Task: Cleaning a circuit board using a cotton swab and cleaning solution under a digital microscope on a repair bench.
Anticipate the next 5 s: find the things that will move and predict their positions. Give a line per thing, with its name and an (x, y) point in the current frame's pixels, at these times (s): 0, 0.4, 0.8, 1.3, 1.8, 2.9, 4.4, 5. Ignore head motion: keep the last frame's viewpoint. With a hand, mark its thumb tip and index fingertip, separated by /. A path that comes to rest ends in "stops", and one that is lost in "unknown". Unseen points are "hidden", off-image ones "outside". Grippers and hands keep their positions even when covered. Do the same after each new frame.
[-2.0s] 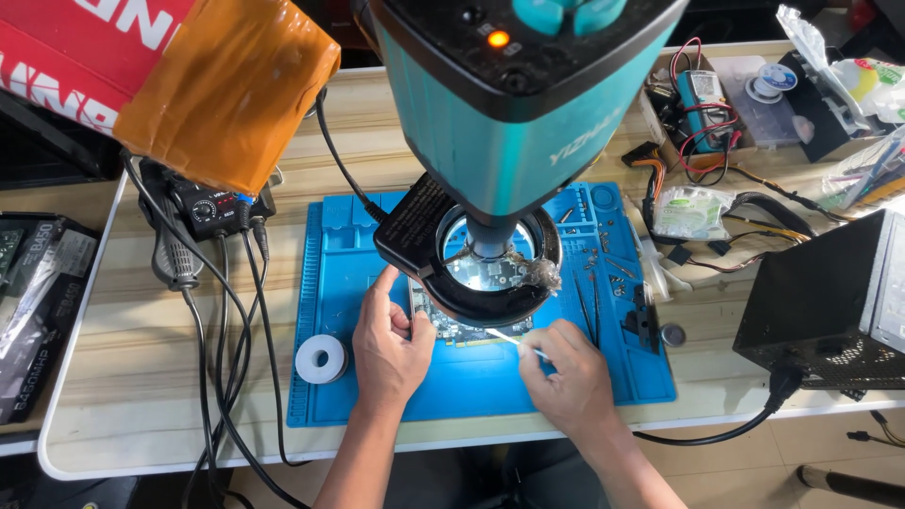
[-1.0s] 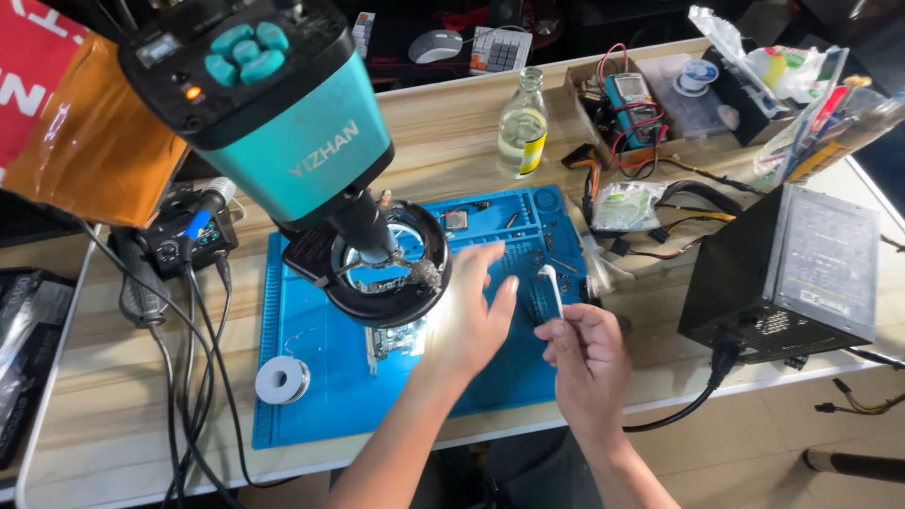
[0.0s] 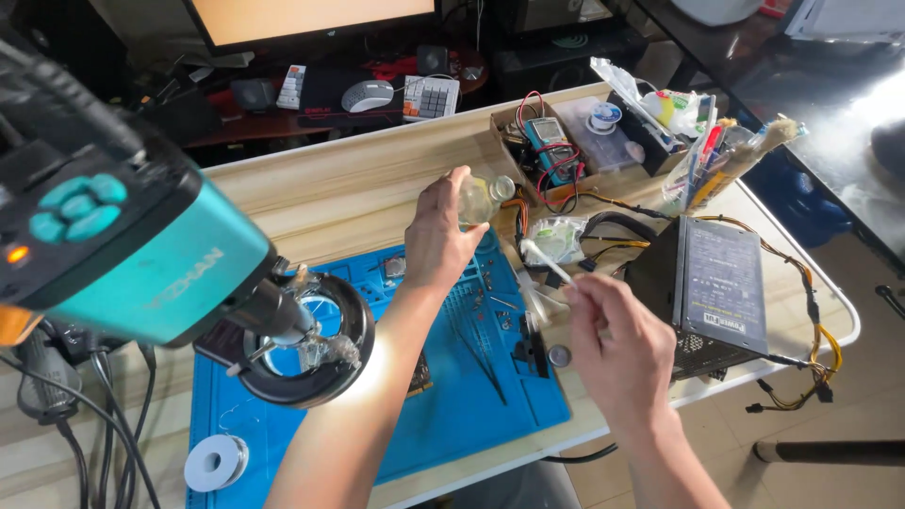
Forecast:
white cotton swab: (549, 263) (528, 252) (507, 253) (503, 254) (520, 230) (483, 417) (415, 384) (410, 384)
glass bottle with yellow label: (478, 199) (478, 233) (462, 242) (463, 244) (461, 207) (420, 220) stops
left hand: (487, 229)/(465, 171) (470, 255)/(475, 196) (457, 262)/(471, 204) (453, 261)/(471, 208) (473, 236)/(454, 180) (415, 254)/(383, 220) (317, 372)/(296, 335) (316, 376)/(294, 337)
right hand: (580, 292)/(577, 290) (569, 266)/(556, 263) (528, 257)/(531, 239) (523, 263)/(530, 247) (551, 259)/(560, 255) (514, 421)/(509, 413) (434, 386)/(430, 392) (439, 384)/(430, 394)

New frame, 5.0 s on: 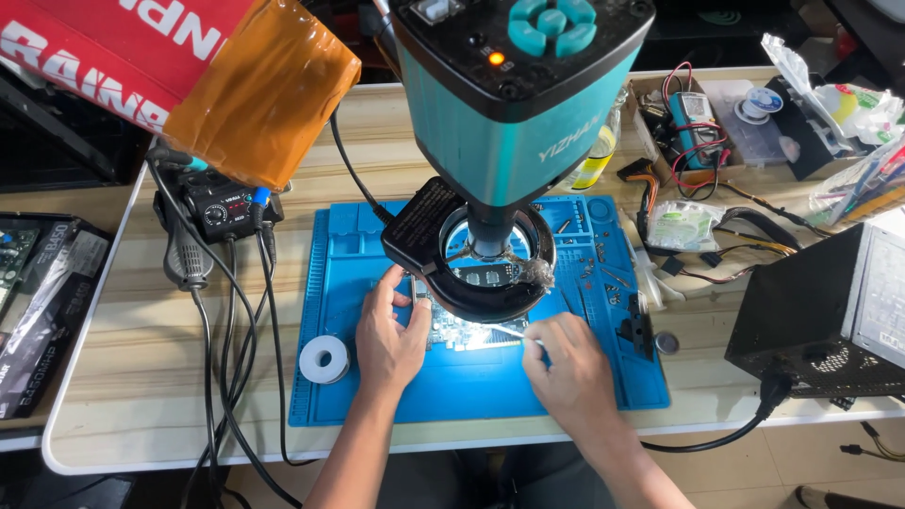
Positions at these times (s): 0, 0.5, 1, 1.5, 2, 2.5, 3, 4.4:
white cotton swab: (512, 332) (497, 334) (527, 331) (505, 342) (526, 337) (507, 344) (531, 334) (502, 341)

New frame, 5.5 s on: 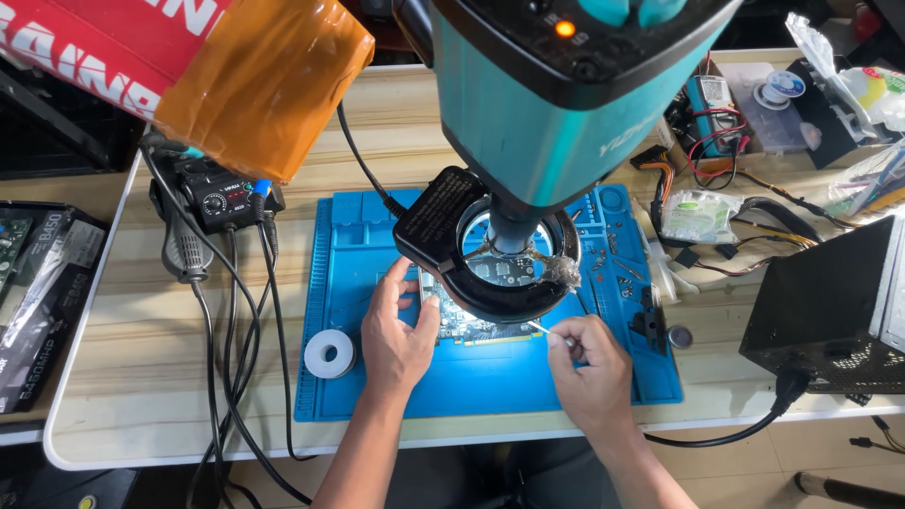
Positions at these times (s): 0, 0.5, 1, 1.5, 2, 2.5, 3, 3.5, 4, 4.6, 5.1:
white cotton swab: (547, 332) (521, 335) (517, 334) (518, 330) (516, 325) (518, 322) (522, 325) stops
left hand: (430, 300)/(409, 255) (428, 298)/(411, 261) (434, 289)/(417, 276) (429, 289)/(417, 288) (429, 288)/(417, 299) (429, 288)/(408, 307) (430, 287)/(417, 287) (432, 286)/(416, 272) (432, 283)/(416, 268) (431, 279)/(409, 255) (433, 280)/(412, 258)
right hand: (556, 338)/(552, 342) (547, 346)/(544, 355) (543, 343)/(542, 357) (542, 335)/(538, 345) (544, 329)/(536, 337) (550, 332)/(541, 347) (550, 334)/(541, 349) (545, 338)/(540, 355) (539, 332)/(532, 347) stops

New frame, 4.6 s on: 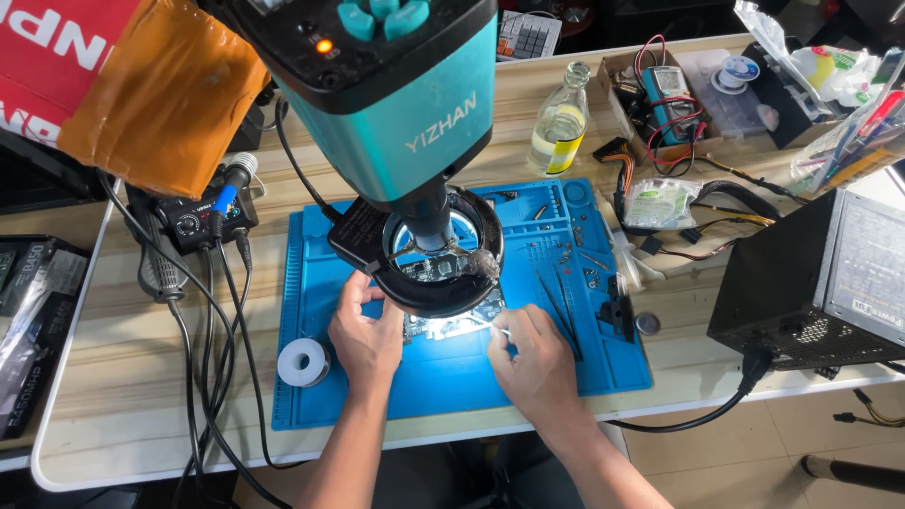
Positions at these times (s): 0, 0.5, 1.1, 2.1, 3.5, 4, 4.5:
black tweezers: (561, 315) (561, 315) (561, 315) (561, 315) (564, 313) (615, 276) (621, 281)
left hand: (397, 285)/(376, 262) (399, 286)/(379, 265) (400, 288)/(383, 275) (399, 291)/(386, 287) (397, 296)/(376, 270) (397, 298)/(378, 269) (396, 294)/(378, 263)
right hand: (510, 329)/(500, 337) (506, 330)/(499, 342) (512, 327)/(502, 337) (506, 334)/(505, 335) (566, 330)/(578, 333) (631, 303)/(646, 292) outside

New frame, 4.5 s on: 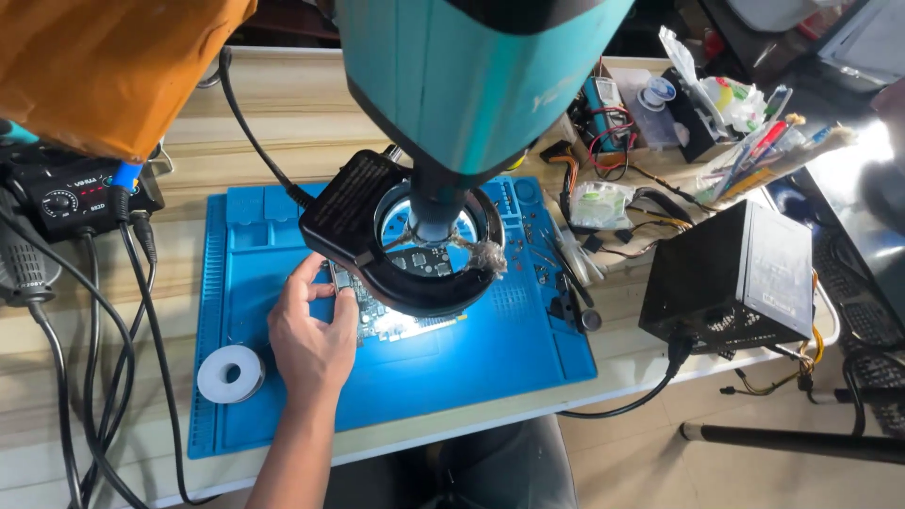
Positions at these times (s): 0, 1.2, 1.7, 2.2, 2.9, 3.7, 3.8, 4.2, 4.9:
white toothbrush: hidden (800, 153) (846, 118) hidden hidden (468, 330) (436, 347) (468, 330) (445, 348)
left hand: (343, 292)/(323, 257) (335, 305)/(302, 283) (338, 309)/(314, 298) (344, 299)/(321, 266) (345, 299)/(320, 260) (342, 300)/(321, 265) (342, 300)/(321, 264) (342, 302)/(320, 267) (345, 298)/(320, 285)
right hand: (875, 108)/(852, 113) (827, 133)/(833, 147) outside/(893, 85) (807, 296)/(769, 297) unknown

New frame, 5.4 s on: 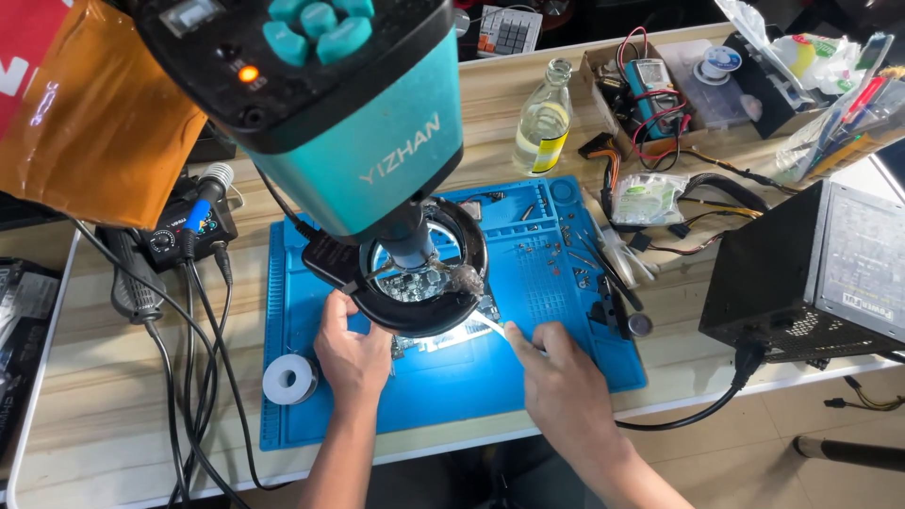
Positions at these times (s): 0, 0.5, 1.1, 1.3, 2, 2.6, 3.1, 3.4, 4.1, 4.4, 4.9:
white toothbrush: (498, 329) (487, 341) (490, 336) (493, 340) (489, 334) (487, 332) (476, 344) (479, 347) (465, 345) (476, 339) (459, 341)
left hand: (386, 310)/(361, 321) (388, 304)/(365, 319) (388, 309)/(363, 320) (386, 310)/(362, 321) (387, 308)/(362, 319) (383, 308)/(364, 319) (385, 308)/(367, 308) (385, 308)/(367, 306) (379, 307)/(363, 280) stops
right hand: (533, 356)/(513, 327) (522, 361)/(501, 334) (524, 361)/(504, 332) (530, 366)/(511, 335) (526, 360)/(506, 330) (522, 363)/(504, 334) (512, 369)/(488, 342) (521, 372)/(495, 343) (508, 372)/(474, 347) (512, 371)/(480, 335) (490, 384)/(475, 366)

